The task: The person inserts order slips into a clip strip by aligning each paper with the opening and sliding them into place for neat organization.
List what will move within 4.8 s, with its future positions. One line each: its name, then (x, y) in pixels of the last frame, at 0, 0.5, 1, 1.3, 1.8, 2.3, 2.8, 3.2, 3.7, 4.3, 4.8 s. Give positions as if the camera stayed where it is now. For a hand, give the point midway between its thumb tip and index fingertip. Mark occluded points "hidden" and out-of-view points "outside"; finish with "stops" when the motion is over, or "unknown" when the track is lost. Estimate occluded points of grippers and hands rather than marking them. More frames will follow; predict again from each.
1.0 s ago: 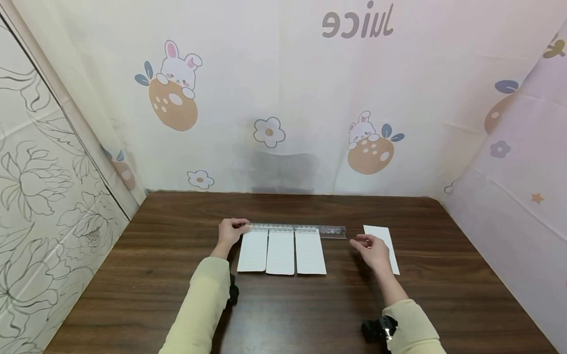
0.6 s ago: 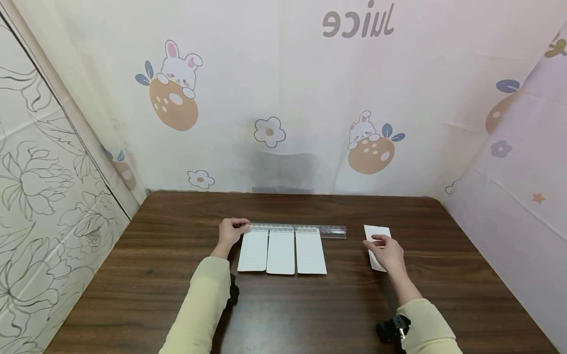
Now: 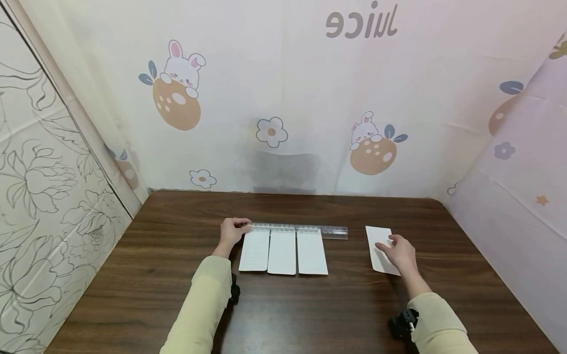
white paper order slip: (383, 250) (385, 250) (385, 250) (384, 250) (383, 249) (382, 249) (381, 249) (379, 249) (376, 249) (367, 255) (361, 257)
right hand: (395, 242) (397, 244) (397, 246) (397, 246) (396, 245) (396, 245) (397, 243) (396, 242) (392, 244) (383, 251) (376, 253)

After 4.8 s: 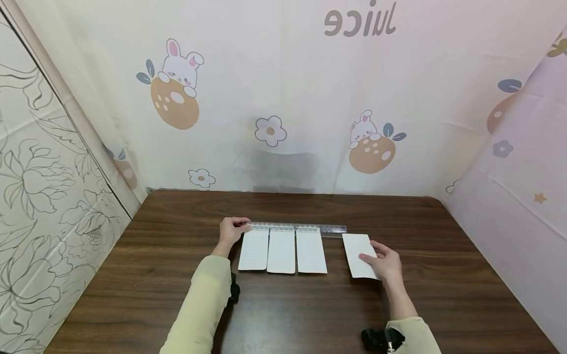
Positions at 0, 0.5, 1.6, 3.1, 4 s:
white paper order slip: (360, 256) (356, 255) (348, 249) (340, 247) (338, 247)
right hand: (375, 252) (371, 250) (362, 245) (353, 244) (351, 243)

